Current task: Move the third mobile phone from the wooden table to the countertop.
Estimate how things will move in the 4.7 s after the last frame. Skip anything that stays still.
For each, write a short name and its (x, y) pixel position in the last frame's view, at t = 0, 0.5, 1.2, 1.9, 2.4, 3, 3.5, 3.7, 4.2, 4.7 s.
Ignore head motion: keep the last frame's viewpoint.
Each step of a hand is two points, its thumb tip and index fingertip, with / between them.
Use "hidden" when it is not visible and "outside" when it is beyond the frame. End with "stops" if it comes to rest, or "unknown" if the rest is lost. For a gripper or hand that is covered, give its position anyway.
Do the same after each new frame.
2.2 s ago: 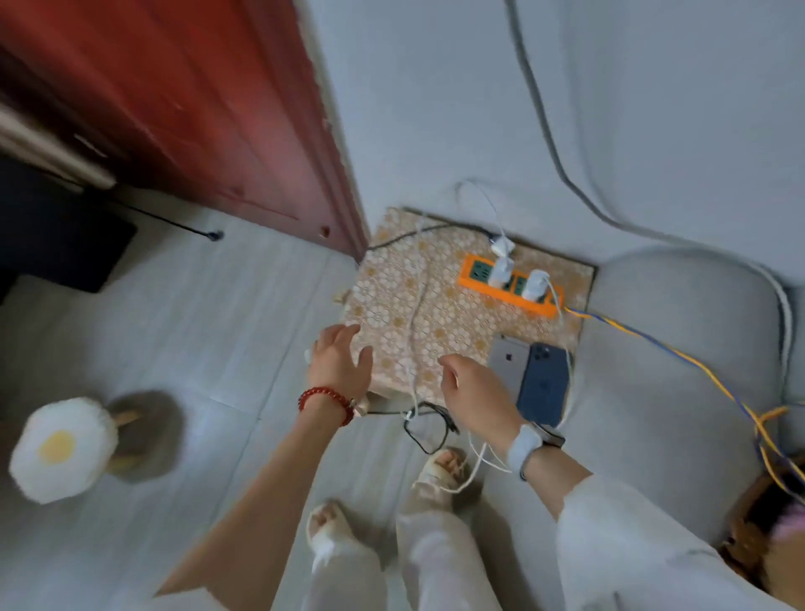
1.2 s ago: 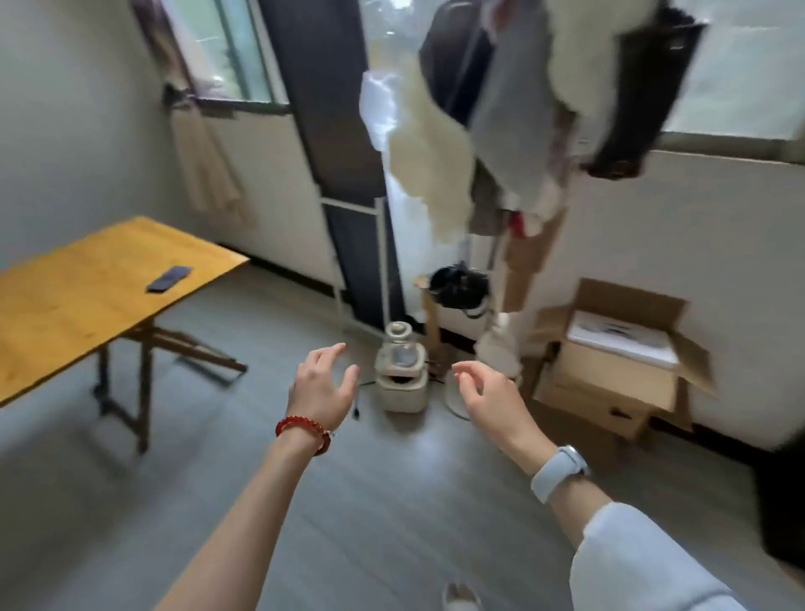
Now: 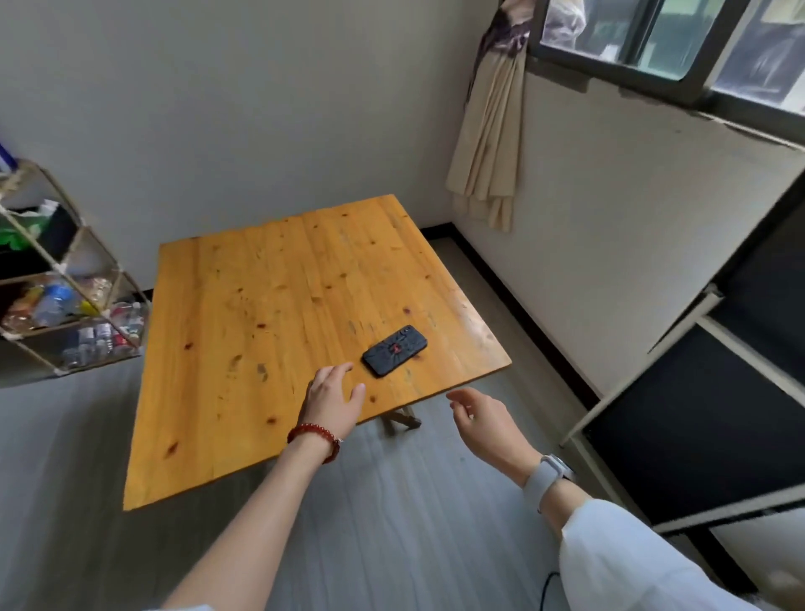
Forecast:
black phone with spider case: (394, 350) (398, 345) (406, 343) outside hidden hidden hidden hidden hidden hidden
left hand: (359, 380)/(351, 361) (395, 364)/(371, 342) (406, 358)/(391, 331) outside unknown
right hand: (458, 400)/(445, 392) (440, 363)/(442, 341) (452, 351)/(455, 352) outside unknown

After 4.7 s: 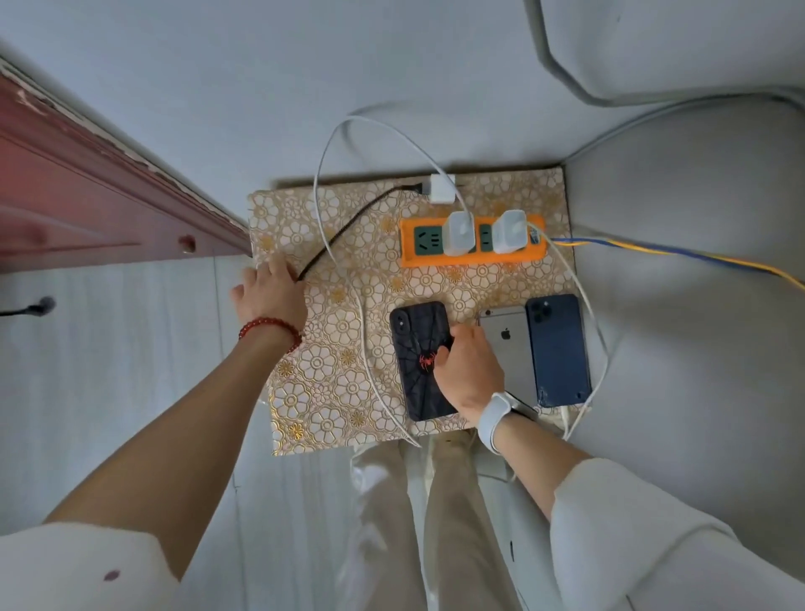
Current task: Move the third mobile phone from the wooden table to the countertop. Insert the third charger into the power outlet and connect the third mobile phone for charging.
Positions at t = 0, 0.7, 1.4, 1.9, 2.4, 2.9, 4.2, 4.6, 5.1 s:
small white charger plug: (441, 189) hidden hidden (490, 227) (482, 231) stops
black braided charging cable: (302, 272) (268, 350) (375, 321) (442, 314) (440, 314) (438, 301) (376, 365) (357, 337) (379, 305)
left hand: (295, 277)/(282, 267) (190, 421)/(215, 392) (311, 388)/(331, 369) (425, 351)/(431, 328) (442, 340)/(443, 317) (424, 334)/(426, 310) (325, 432)/(329, 421) (317, 421)/(321, 396) (366, 389)/(370, 363)
right hand: (446, 342)/(453, 329) (285, 355)/(257, 293) (466, 282)/(462, 275) (520, 219)/(504, 221) (518, 213)/(492, 215) (499, 226)/(501, 219) (513, 289)/(506, 234) (509, 221)/(495, 216) (503, 218)/(492, 214)

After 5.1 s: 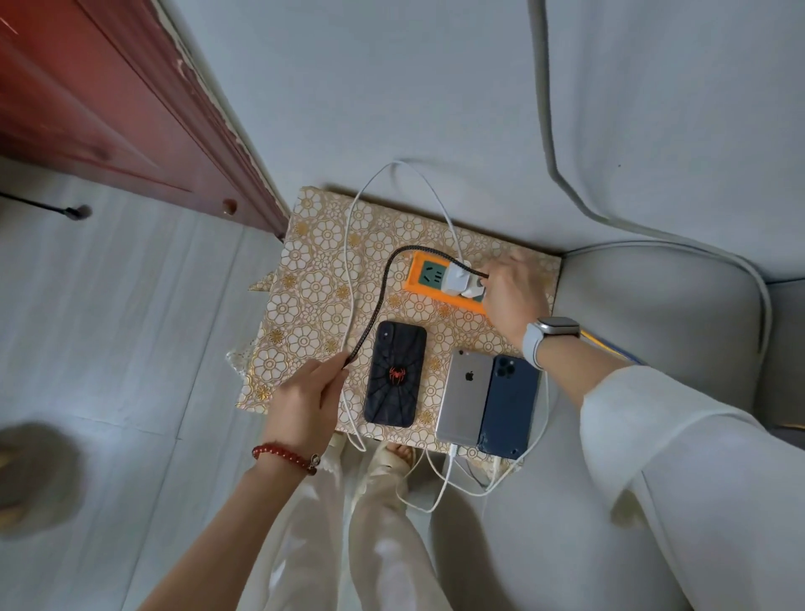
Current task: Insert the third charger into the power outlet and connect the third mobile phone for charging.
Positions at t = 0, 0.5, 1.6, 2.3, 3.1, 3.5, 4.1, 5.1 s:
black braided charging cable: (374, 315) (380, 320) (363, 358) (245, 354) (258, 422) (262, 410) (272, 402) (247, 386)
left hand: (339, 371)/(350, 351) (350, 375)/(359, 356) (363, 345)/(376, 336) (271, 418)/(288, 429) (305, 476)/(320, 486) (249, 434)/(266, 445) (258, 484)/(271, 503) (251, 519)/(257, 525)
right hand: (497, 278)/(490, 272) (501, 286)/(492, 290) (350, 485)/(338, 474) (317, 518)/(291, 495) (378, 473)/(404, 421) (310, 549)/(302, 552) (309, 469)/(277, 493) (354, 543)/(372, 556)

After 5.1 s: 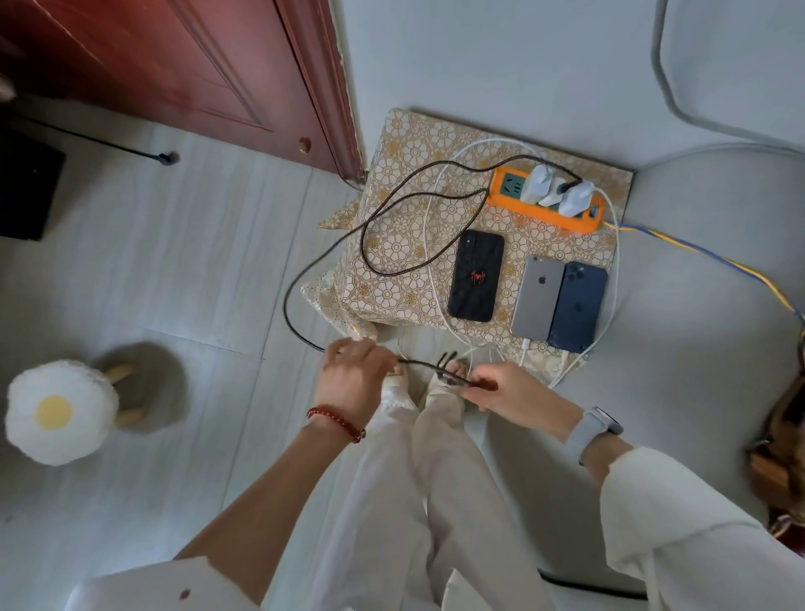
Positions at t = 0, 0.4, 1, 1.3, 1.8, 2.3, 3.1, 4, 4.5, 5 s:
black braided charging cable: (371, 265) (374, 267) (374, 267) (375, 267) (379, 266) (401, 251) (407, 239) stops
left hand: (378, 367)/(384, 371) (362, 368)/(371, 325) (364, 358)/(371, 359) (361, 361)/(366, 364) (338, 380)/(356, 373) (452, 327)/(457, 325) (459, 292)/(454, 279) (476, 338)/(472, 344) (470, 338)/(472, 338) (461, 328)/(468, 328)
right hand: (460, 387)/(473, 399) (459, 388)/(463, 406) (489, 386)/(495, 385) (528, 377)/(529, 361) (565, 323)/(561, 319) (503, 337)/(502, 338) (499, 344)/(496, 364) (500, 344)/(491, 353) (479, 355)/(470, 351) (472, 349)/(468, 366)

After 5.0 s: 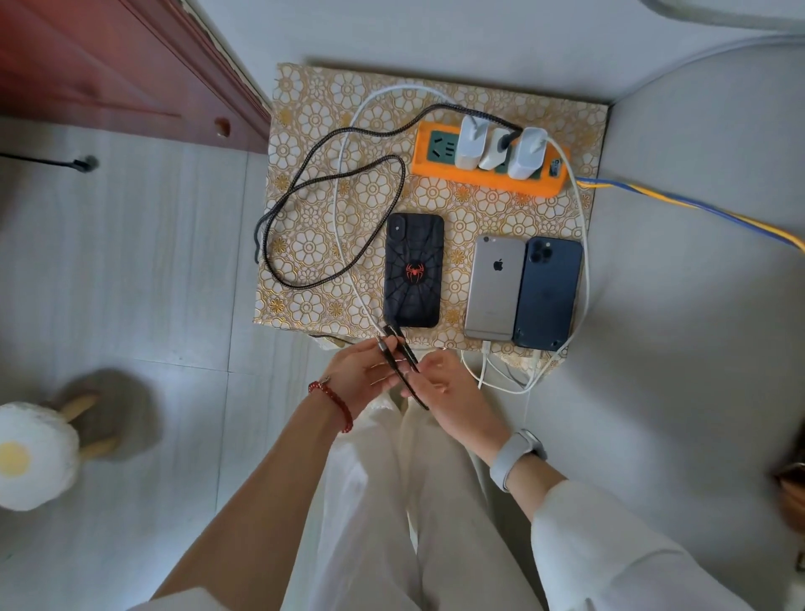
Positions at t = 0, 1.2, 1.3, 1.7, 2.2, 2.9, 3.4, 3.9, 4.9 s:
black phone with spider case: (414, 270) (414, 267) (413, 267) (428, 273) (428, 273) (430, 272) (428, 278) (423, 309) (442, 287)
left hand: (395, 342)/(403, 341) (441, 299)/(381, 274) (441, 299)/(379, 273) (421, 284)/(395, 270) (419, 283)/(410, 274) (418, 284)/(416, 272) (418, 290)/(416, 274) (412, 322)/(400, 302) (434, 311)/(414, 284)
right hand: (408, 369)/(407, 389) (455, 354)/(455, 358) (454, 353)/(447, 362) (437, 354)/(432, 376) (426, 339)/(424, 370) (428, 339)/(430, 375) (421, 343)/(412, 363) (416, 427)/(430, 413) (470, 337)/(469, 295)

